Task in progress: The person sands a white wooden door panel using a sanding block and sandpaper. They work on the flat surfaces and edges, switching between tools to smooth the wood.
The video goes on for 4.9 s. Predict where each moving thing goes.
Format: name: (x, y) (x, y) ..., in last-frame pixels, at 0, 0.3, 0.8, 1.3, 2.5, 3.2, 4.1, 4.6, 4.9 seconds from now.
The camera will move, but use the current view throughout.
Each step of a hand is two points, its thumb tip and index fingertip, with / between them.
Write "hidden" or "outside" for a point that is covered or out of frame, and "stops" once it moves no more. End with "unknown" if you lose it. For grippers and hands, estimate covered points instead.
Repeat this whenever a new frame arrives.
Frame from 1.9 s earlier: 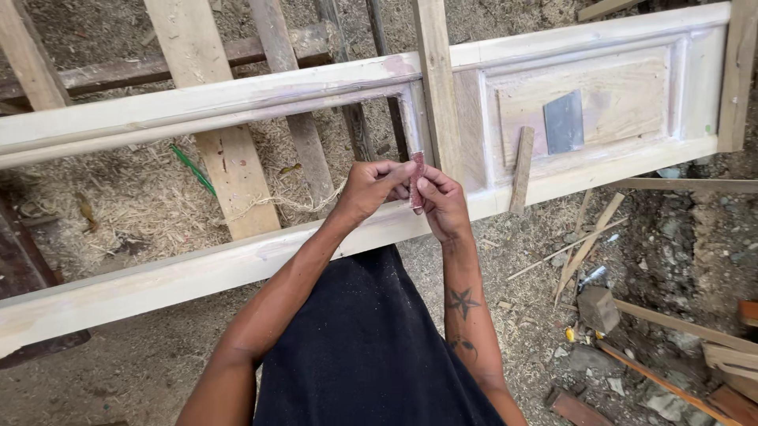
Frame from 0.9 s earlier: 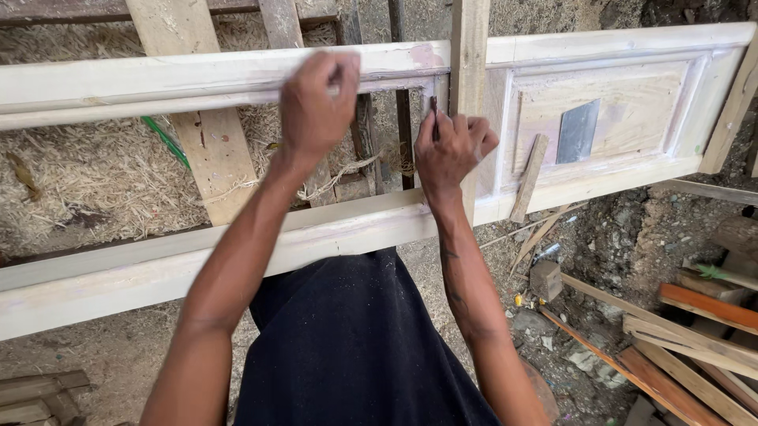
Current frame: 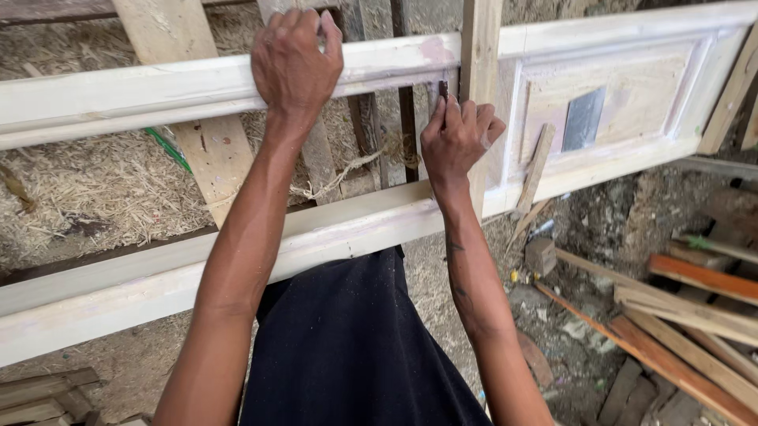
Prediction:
red sandpaper block: (443, 93) (440, 127) (439, 101) (440, 114) (453, 130) (446, 141) (443, 168) (443, 151) (442, 152)
right hand: (442, 110)/(443, 118) (440, 128)/(441, 139) (440, 105)/(440, 115) (435, 126)/(437, 139) (451, 130)/(448, 136) (446, 135)/(451, 135) (443, 162)/(445, 164) (440, 149)/(442, 151) (441, 147)/(444, 154)

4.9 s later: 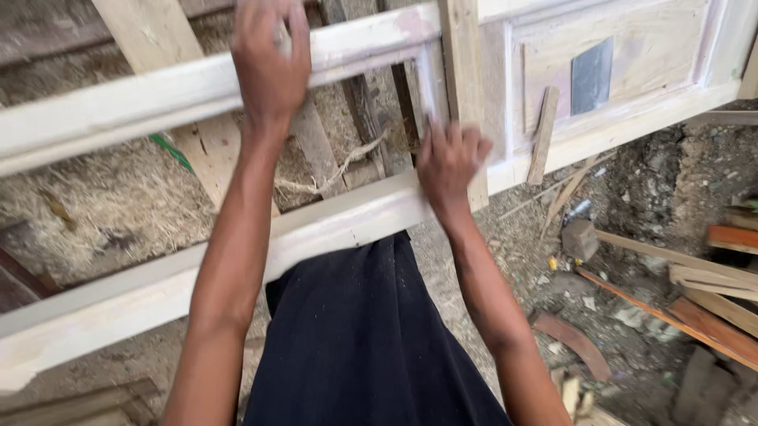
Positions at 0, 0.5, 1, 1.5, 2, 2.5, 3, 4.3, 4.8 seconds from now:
red sandpaper block: (429, 125) (418, 178) (428, 156) (438, 154) (437, 144) (426, 160) (427, 138) (414, 200) (405, 126)
left hand: (300, 14)/(299, 22) (416, 158)/(412, 161) (426, 154)/(419, 162) (444, 143)/(432, 151) (433, 153)/(434, 128) (426, 151)/(415, 145) (429, 137)/(415, 135) (403, 198)/(405, 200) (405, 114)/(401, 119)
right hand: (426, 120)/(431, 128) (415, 188)/(434, 168) (433, 172)/(441, 163) (439, 170)/(452, 167) (438, 169)/(442, 156) (432, 180)/(436, 162) (423, 168)/(436, 138) (423, 207)/(437, 183) (401, 161)/(415, 119)

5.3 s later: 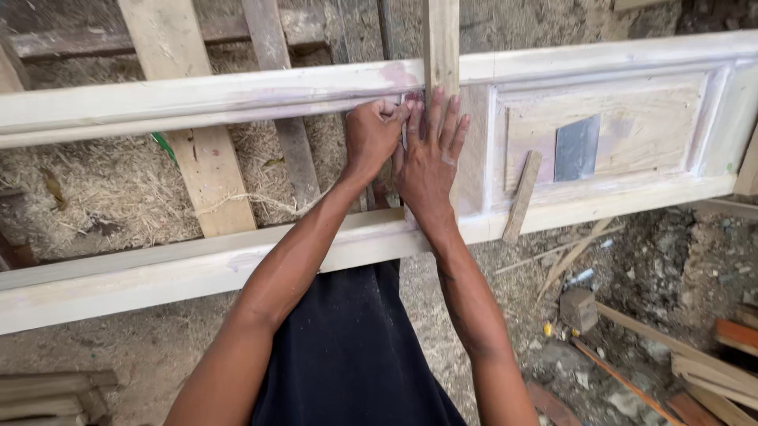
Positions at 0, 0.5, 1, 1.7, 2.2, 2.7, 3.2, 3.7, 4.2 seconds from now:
red sandpaper block: (409, 116) (401, 114) (403, 113) (406, 121) (405, 173) (603, 150) (600, 129) (598, 134) (595, 139)
square gray metal scraper: (577, 148) (577, 148) (577, 148) (577, 148) (577, 148) (577, 148) (564, 133) (597, 125) (396, 147)
left hand: (411, 105)/(403, 116) (404, 105)/(399, 119) (401, 99)/(398, 113) (400, 103)/(397, 119) (400, 158)/(393, 168) (418, 169)/(418, 139) (385, 172)/(374, 182) (385, 171)/(382, 170) (387, 130)/(392, 148)
right hand: (402, 139)/(419, 101) (400, 130)/(414, 87) (401, 136)/(409, 94) (403, 133)/(410, 96) (406, 184)/(409, 156) (601, 142)/(629, 137) (578, 135)/(596, 127) (582, 134)/(599, 142) (381, 167)/(395, 138)

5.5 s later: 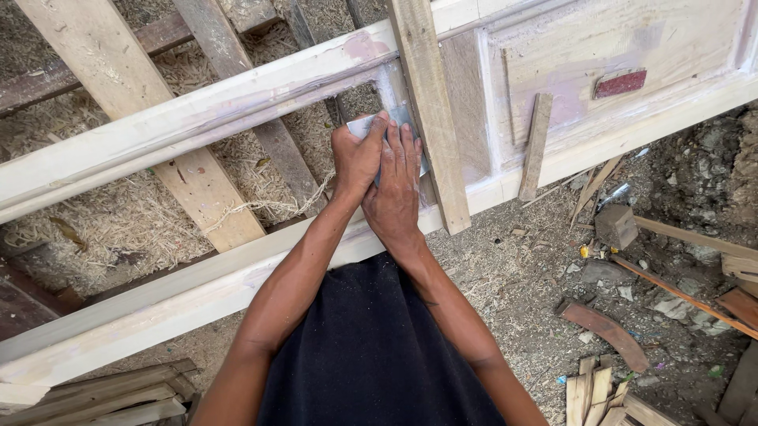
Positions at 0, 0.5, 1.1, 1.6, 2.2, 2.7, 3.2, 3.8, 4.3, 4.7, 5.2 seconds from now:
square gray metal scraper: (386, 144) (386, 151) (381, 159) (388, 151) (390, 147) (381, 149) (378, 121) (357, 145) (350, 143) (345, 139) (345, 134)
left hand: (384, 115)/(390, 128) (379, 118)/(385, 128) (377, 127)/(381, 133) (392, 119)/(393, 119) (396, 112)/(397, 112) (381, 118)/(383, 118) (374, 91)/(370, 88) (343, 120)/(348, 119) (330, 118)/(339, 118) (321, 111)/(332, 117) (322, 107)/(334, 113)
right hand: (373, 168)/(387, 128) (381, 196)/(397, 168) (404, 169)/(387, 159) (408, 143)/(403, 133) (412, 137)/(408, 128) (399, 142)/(398, 132) (398, 114)/(386, 110) (373, 132)/(369, 126) (370, 135)/(360, 132) (363, 131)/(354, 128) (359, 122)/(352, 113)

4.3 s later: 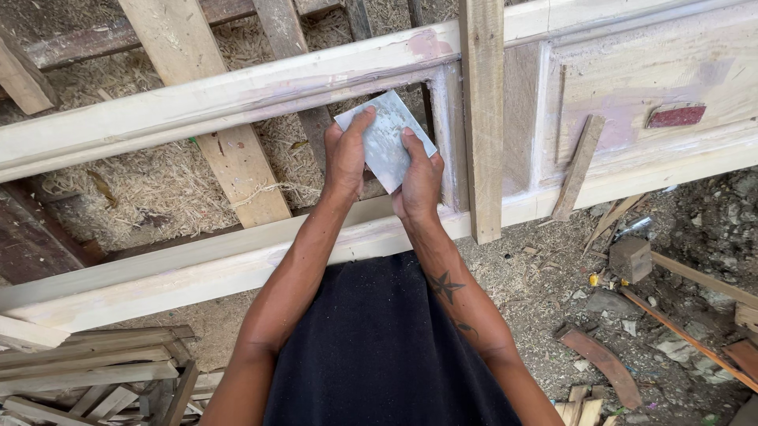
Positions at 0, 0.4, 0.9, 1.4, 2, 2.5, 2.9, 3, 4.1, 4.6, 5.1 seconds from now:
square gray metal scraper: (385, 138) (381, 133) (382, 129) (383, 127) (383, 130) (394, 124) (489, 125) (486, 129) (527, 191) (525, 193) (516, 191)
left hand: (370, 111)/(378, 113) (362, 104)/(372, 111) (363, 99)/(374, 107) (363, 99)/(371, 106) (365, 104)/(375, 107) (376, 104)/(392, 110) (412, 205)/(418, 194) (418, 217)/(423, 208) (424, 227)/(433, 204) (409, 230)/(415, 209) (419, 223)/(426, 198)
right hand: (408, 133)/(397, 128) (402, 129)/(392, 124) (400, 119)/(393, 109) (401, 122)/(393, 119) (404, 114)/(391, 102) (407, 127)/(405, 111) (499, 137)/(505, 115) (499, 140)/(505, 119) (538, 204)/(545, 186) (538, 205)/(542, 190) (525, 200)/(530, 185)

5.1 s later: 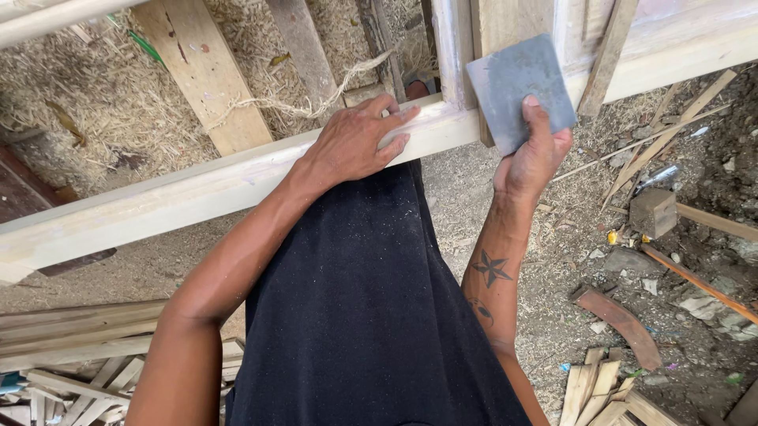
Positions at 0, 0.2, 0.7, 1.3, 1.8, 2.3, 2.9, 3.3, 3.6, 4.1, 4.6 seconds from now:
square gray metal scraper: (521, 93) (494, 66) outside (370, 4) (347, 6) (351, 21) (442, 61) (449, 15) outside outside outside
left hand: (403, 139)/(413, 112) (398, 139)/(410, 116) (370, 87)/(373, 88) outside outside outside/(339, 0) outside outside outside stops
right hand: (531, 101)/(539, 87) (503, 75)/(510, 64) (428, 9)/outside (389, 8)/outside outside (356, 27)/(358, 16) (454, 58)/(457, 40) (457, 11)/outside outside outside outside

